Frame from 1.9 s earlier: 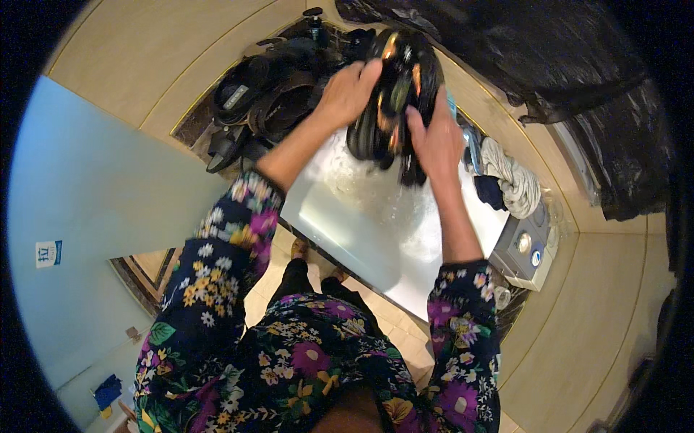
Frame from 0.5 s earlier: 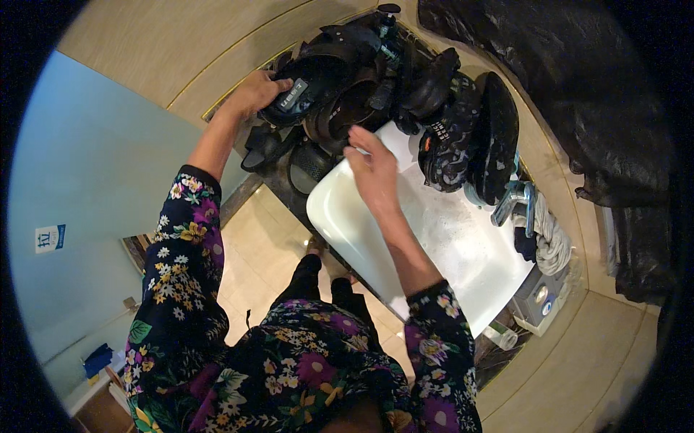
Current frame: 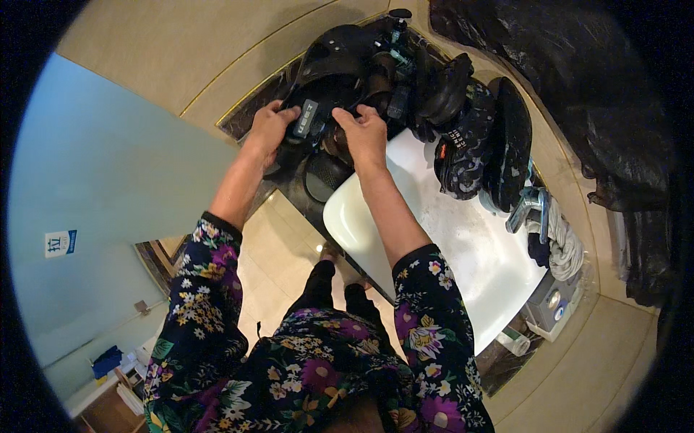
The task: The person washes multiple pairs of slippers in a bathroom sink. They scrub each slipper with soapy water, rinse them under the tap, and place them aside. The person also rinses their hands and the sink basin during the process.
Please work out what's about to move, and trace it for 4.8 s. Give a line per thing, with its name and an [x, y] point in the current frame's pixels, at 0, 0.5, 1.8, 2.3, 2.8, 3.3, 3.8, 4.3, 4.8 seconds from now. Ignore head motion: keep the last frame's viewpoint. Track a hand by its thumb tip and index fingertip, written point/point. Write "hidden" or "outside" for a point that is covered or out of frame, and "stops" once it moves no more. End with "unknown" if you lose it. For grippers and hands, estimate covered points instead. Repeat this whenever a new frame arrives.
black sandal with tan sole: [323, 87] [294, 122] [343, 213] [429, 260] [430, 262] [428, 265] [424, 254] [429, 269] [427, 257]
brown cross-strap sandal: [367, 95] [347, 132] [386, 167] [457, 223] [463, 228] [471, 231] [469, 241] [481, 241] [476, 236]
left hand: [300, 105]/[296, 104] [267, 151]/[266, 146] [340, 221]/[322, 184] [425, 245]/[414, 202] [425, 245]/[440, 208] [434, 234]/[438, 193] [440, 213]/[431, 200] [433, 250]/[442, 203] [431, 219]/[445, 193]
right hand: [335, 112]/[357, 107] [316, 151]/[330, 150] [380, 220]/[392, 220] [447, 253]/[450, 249] [441, 245]/[451, 239] [447, 251]/[452, 244] [451, 232]/[452, 232] [450, 260]/[456, 254] [450, 230]/[450, 232]

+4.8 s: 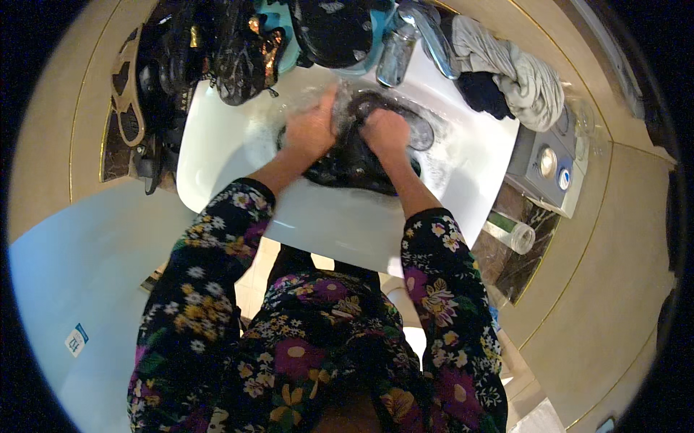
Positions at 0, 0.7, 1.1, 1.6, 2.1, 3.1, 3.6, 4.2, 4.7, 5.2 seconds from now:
black sandal with tan sole: [352, 168] [348, 179] [345, 174] [352, 187] [347, 175] [342, 160] [283, 1] [249, 17] [165, 55] [165, 55]
brown cross-strap sandal: [385, 117] [376, 117] [377, 121] [393, 131] [376, 117] [378, 141] outside outside outside outside
black sandal with tan sole: [130, 87] [130, 87] [130, 87] [130, 87] [130, 87] [143, 82] [164, 73] [157, 69] [123, 106] [262, 165]
left hand: [332, 125]/[331, 88] [334, 142]/[320, 106] [326, 135]/[320, 105] [379, 139]/[372, 99] [321, 156]/[308, 117] [134, 116]/[120, 112] [156, 100]/[143, 97] [141, 89]/[138, 86] [130, 170]/[110, 156] [135, 188]/[130, 179]
right hand: [367, 124]/[370, 126] [358, 158]/[366, 125] [358, 152]/[360, 134] [368, 162]/[370, 134] [352, 143]/[357, 130] [385, 154]/[368, 144] outside [255, 1]/outside [129, 177]/[149, 134] [296, 204]/[297, 181]

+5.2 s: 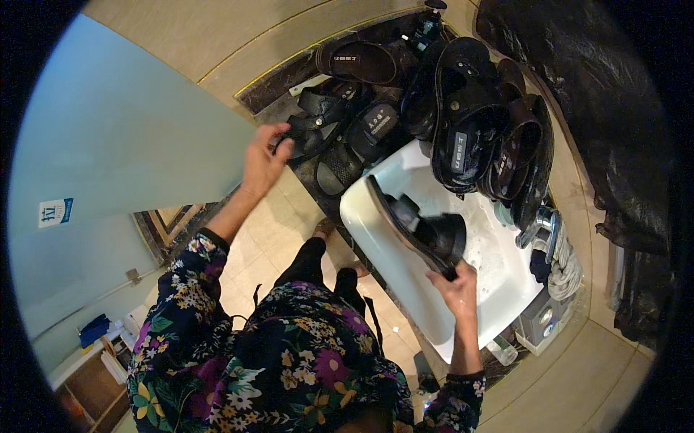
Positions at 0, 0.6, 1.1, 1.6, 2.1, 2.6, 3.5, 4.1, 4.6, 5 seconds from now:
black sandal with tan sole: [421, 229] [451, 226] [455, 225] [454, 223] [480, 235] [480, 235] [480, 235] [480, 235] [480, 235] [481, 227]
brown cross-strap sandal: [363, 62] [370, 63] [359, 61] [305, 135] [427, 252] [437, 246] [451, 226] [430, 246] [431, 244] [446, 266]
left hand: [287, 143]/[284, 130] [332, 57]/[320, 62] [323, 44]/[315, 52] [206, 124]/[211, 114] [405, 205]/[398, 210] [417, 247]/[428, 224] [450, 213]/[440, 182] [416, 258]/[430, 239] [425, 251]/[430, 240] [448, 252]/[454, 242]
right hand: [431, 272]/[439, 258] [452, 259]/[456, 244] [452, 261]/[456, 245] [453, 261]/[465, 244] [437, 313]/[464, 279] [451, 282]/[465, 268] [480, 254]/[473, 252] [436, 286]/[457, 266] [452, 295]/[468, 283] [485, 239]/[501, 236]

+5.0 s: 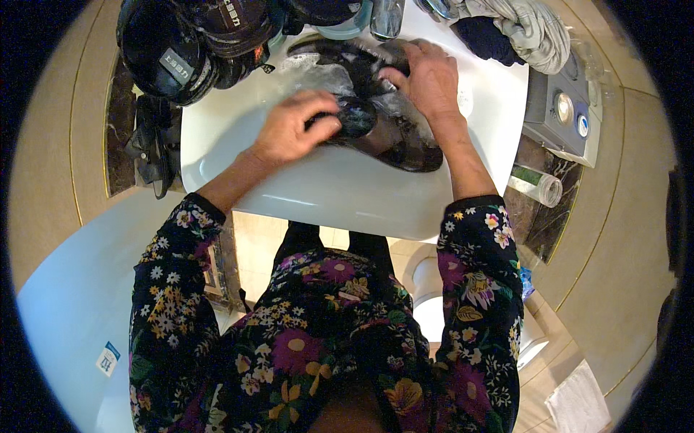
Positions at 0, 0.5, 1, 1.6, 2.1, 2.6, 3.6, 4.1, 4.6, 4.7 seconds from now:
black sandal with tan sole: [363, 63] [353, 83] [351, 80] [351, 96] [353, 77] [441, 119] outside outside outside outside
brown cross-strap sandal: [374, 135] [347, 147] [347, 147] [347, 147] [346, 145] [298, 149] [106, 67] [126, 15] [126, 31] [121, 31]
left hand: [334, 124]/[334, 108] [345, 83]/[339, 57] [353, 93]/[338, 52] [335, 98]/[317, 59] [303, 123]/[298, 118] [255, 141]/[250, 131] [94, 94]/[107, 84] [115, 36]/[136, 42] [138, 49]/[144, 61] [136, 50]/[143, 61]
right hand: [386, 70]/[403, 51] [383, 124]/[389, 102] [365, 90]/[383, 79] [367, 126]/[383, 85] [383, 121]/[404, 76] [454, 166]/[480, 129] outside unknown

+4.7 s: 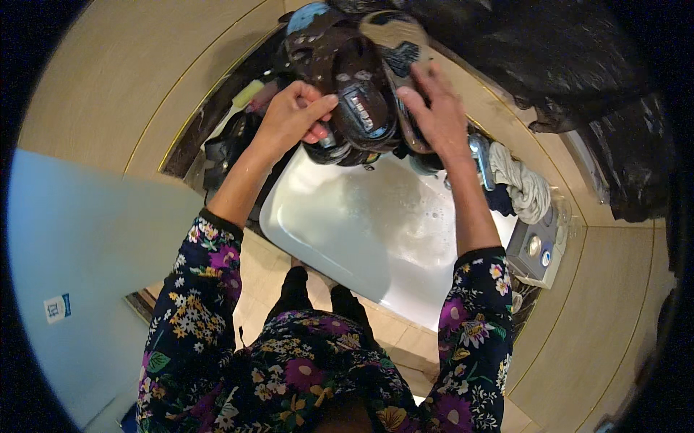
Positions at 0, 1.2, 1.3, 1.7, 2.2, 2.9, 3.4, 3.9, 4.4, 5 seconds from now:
black sandal with tan sole: [401, 76] [426, 108] stops
pair of black strap sandals: hidden [264, 162] [264, 165] [268, 170] [249, 164] [262, 229] [418, 242] [422, 216] [418, 216] [417, 225]
left hand: [333, 97]/[320, 103] [249, 176]/[234, 162] [249, 178]/[236, 164] [239, 183]/[236, 173] [182, 198]/[204, 194] [238, 150]/[256, 148] [234, 149]/[246, 153] [368, 205]/[368, 189] [402, 220]/[408, 193] [404, 215]/[409, 188]
right hand: [398, 93]/[418, 65] [273, 179]/[273, 151] [277, 170]/[277, 139] [268, 168]/[272, 150] [239, 176]/[244, 160] [300, 217]/[293, 200] [439, 241]/[442, 232] [448, 229]/[454, 207] [419, 221]/[428, 207] [421, 230]/[423, 221]

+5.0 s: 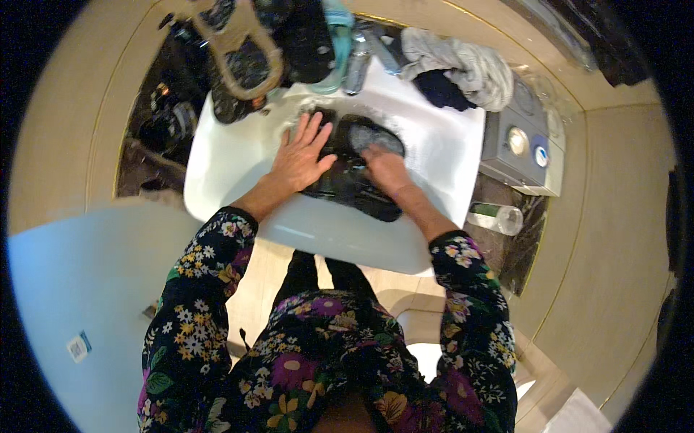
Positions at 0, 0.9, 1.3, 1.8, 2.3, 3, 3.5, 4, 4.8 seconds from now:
pair of black strap sandals: [352, 165] [360, 165] [355, 159] [349, 162] [350, 179] [348, 172] [350, 158] [359, 181] [243, 96]
left hand: [331, 158]/[326, 126] [327, 153]/[320, 122] [318, 151]/[311, 127] [318, 171]/[299, 144] [335, 162]/[331, 125] [334, 162]/[327, 138] [340, 169]/[325, 127] [304, 164]/[302, 142] [274, 176]/[260, 158]
right hand: [365, 168]/[365, 156] [355, 169]/[364, 160] [357, 171]/[356, 159] [344, 164]/[354, 150] [358, 174]/[354, 170] [362, 171]/[359, 162] [355, 148]/[350, 135] [374, 162]/[372, 160] [241, 98]/[239, 98]

